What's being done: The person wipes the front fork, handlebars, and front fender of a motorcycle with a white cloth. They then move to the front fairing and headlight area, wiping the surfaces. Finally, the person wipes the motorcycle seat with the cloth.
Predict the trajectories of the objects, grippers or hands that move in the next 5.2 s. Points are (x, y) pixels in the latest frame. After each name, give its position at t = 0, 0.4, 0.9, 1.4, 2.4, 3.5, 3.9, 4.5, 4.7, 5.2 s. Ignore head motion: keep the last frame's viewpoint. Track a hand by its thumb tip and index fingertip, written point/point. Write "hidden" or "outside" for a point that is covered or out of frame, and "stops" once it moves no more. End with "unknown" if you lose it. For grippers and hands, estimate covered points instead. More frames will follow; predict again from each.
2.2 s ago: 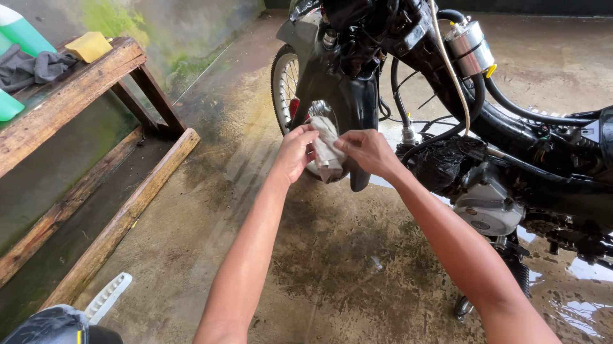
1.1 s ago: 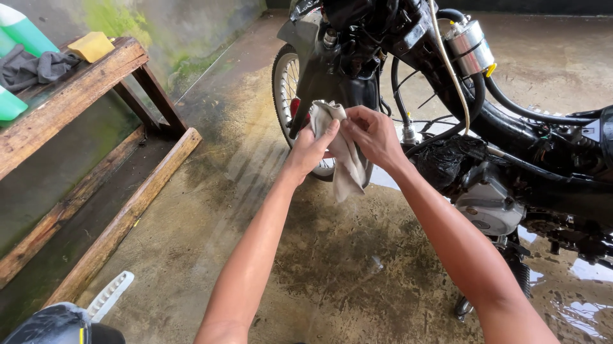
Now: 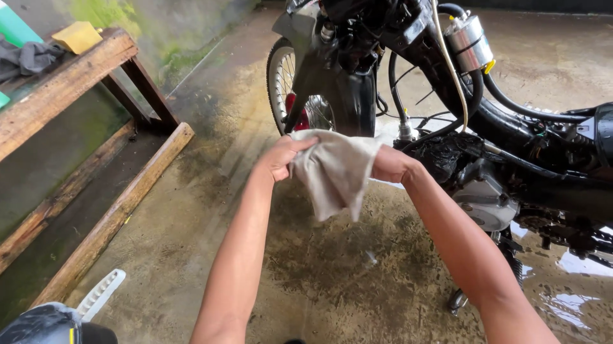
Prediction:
white cloth: (335, 172) (331, 163) (350, 93) (348, 119) (345, 110) (358, 158) outside hidden hidden hidden
left hand: (316, 145)/(313, 145) (320, 162)/(314, 166) (317, 148)/(312, 147) (319, 150)/(318, 147) (319, 147)/(321, 144) (339, 124)/(321, 100) outside unknown
right hand: (349, 138)/(331, 146) (352, 142)/(342, 146) (328, 120)/(330, 108) (322, 131)/(341, 135) (326, 130)/(337, 112) (336, 177)/(340, 183) outside unknown

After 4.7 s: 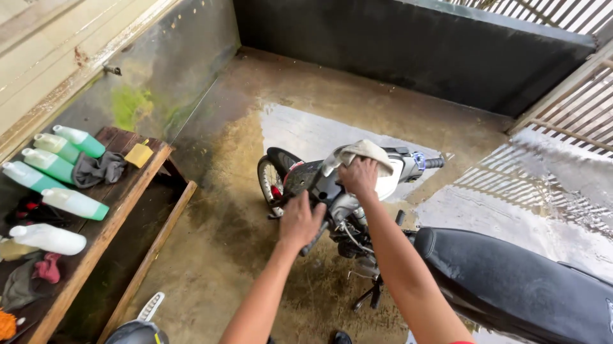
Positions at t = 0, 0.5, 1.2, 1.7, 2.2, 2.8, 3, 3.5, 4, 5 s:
white cloth: (359, 156) (369, 138) (375, 128) (378, 127) (377, 158) (408, 165) (404, 155) (352, 147) (343, 186) (369, 218)
left hand: (324, 205)/(306, 192) (332, 183)/(317, 177) (317, 153)/(318, 146) (324, 128)/(339, 122) (344, 126)/(356, 124) (370, 118)/(382, 120) (371, 118)/(382, 119) (365, 116)/(379, 121) (379, 137)/(393, 139) (388, 140)/(397, 142)
right hand: (339, 167)/(355, 167) (343, 137)/(364, 146) (355, 124)/(369, 137) (353, 129)/(366, 133) (354, 143)/(369, 158) (386, 155)/(392, 164) (383, 147)/(390, 155) (353, 133)/(359, 141) (350, 171)/(345, 178) (363, 204)/(369, 218)

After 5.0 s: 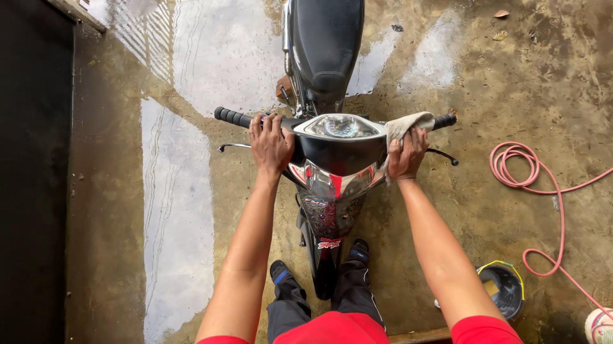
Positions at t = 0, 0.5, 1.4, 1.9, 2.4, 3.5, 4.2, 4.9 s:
white cloth: (406, 129) (405, 122) (300, 157) (263, 133) (337, 201) hidden (365, 183) (355, 209)
motorcycle handlebars with headlight: (337, 150) (336, 146) (348, 146) (353, 137) stops
left hand: (285, 130)/(282, 118) (290, 131)/(281, 120) (285, 181)/(258, 160) (270, 160)/(256, 138) (346, 226)/(338, 201) (349, 194)/(343, 171) (356, 219)/(348, 196) (345, 226)/(348, 210)
right hand: (391, 139)/(399, 129) (393, 133)/(396, 122) (285, 188)/(298, 181) (270, 153)/(267, 145) (340, 222)/(338, 207) unknown

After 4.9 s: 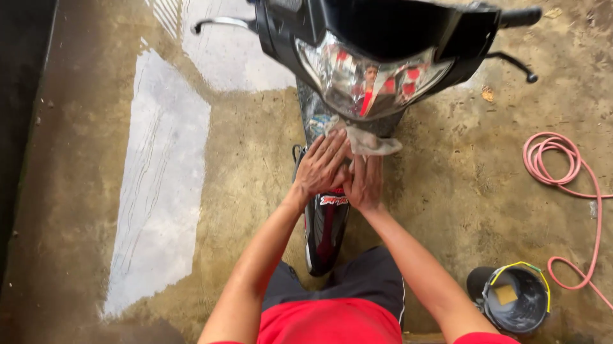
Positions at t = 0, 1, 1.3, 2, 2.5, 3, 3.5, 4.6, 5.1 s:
white cloth: (362, 142) (355, 193) (333, 205) (386, 137) (354, 173) (412, 125) (384, 130) (287, 106) (343, 152)
left hand: (345, 166)/(352, 140) (337, 186)/(340, 182) (327, 207)/(333, 203) (333, 196)/(325, 177) (338, 192)/(329, 170) (339, 192)/(326, 168) (336, 195)/(320, 172) (317, 184)/(296, 172) (317, 187)/(298, 177)
right hand: (344, 169)/(352, 149) (336, 204)/(343, 195) (330, 210)/(332, 197) (358, 140)/(381, 113) (349, 181)/(367, 165) (410, 127)/(441, 111) (394, 129)/(387, 127) (282, 114)/(290, 106) (334, 160)/(338, 149)

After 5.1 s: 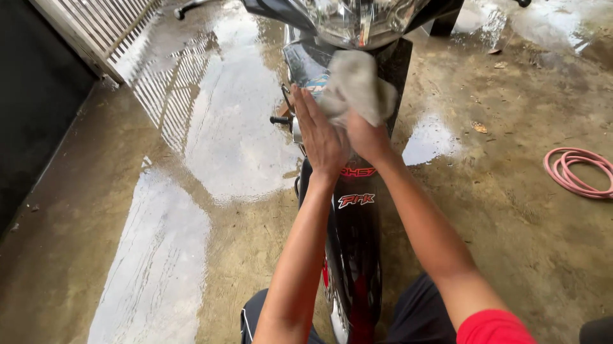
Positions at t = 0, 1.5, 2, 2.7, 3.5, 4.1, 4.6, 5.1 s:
white cloth: (356, 89) (342, 95) (346, 89) (334, 96) (307, 86) (318, 82) (330, 127) (321, 113)
left hand: (332, 118)/(306, 91) (379, 133)/(381, 114) (346, 101)/(351, 76) (325, 77)/(307, 53) (324, 80)/(302, 61) (330, 59)/(311, 37) (367, 123)/(364, 95) (377, 65)/(390, 48)
right hand: (346, 105)/(349, 87) (323, 153)/(329, 124) (305, 143)/(317, 115) (370, 104)/(369, 84) (355, 112)/(369, 84) (368, 108)/(375, 85) (413, 107)/(396, 88) (351, 163)/(353, 148)

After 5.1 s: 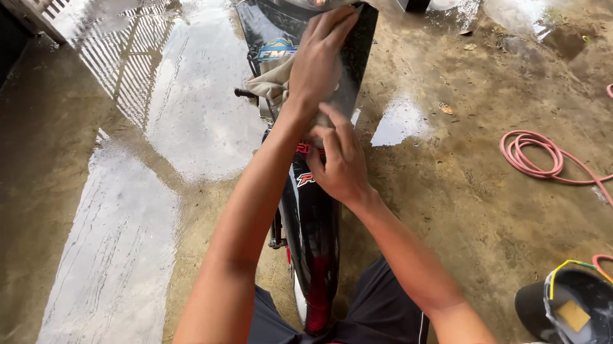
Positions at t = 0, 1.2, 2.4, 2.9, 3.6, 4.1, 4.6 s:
white cloth: (283, 91) (319, 172) (335, 169) (344, 170) (356, 156) (367, 138) (363, 212)
left hand: (343, 37)/(356, 17) (303, 201)/(300, 174) (334, 206)/(340, 181) (329, 208)/(332, 186) (368, 204)/(351, 173) (375, 192)/(354, 163) (338, 192)/(342, 159)
right hand: (314, 146)/(314, 130) (310, 210)/(308, 186) (333, 182)/(339, 164) (330, 188)/(339, 166) (370, 125)/(370, 110) (373, 143)/(373, 121) (371, 229)/(374, 196)

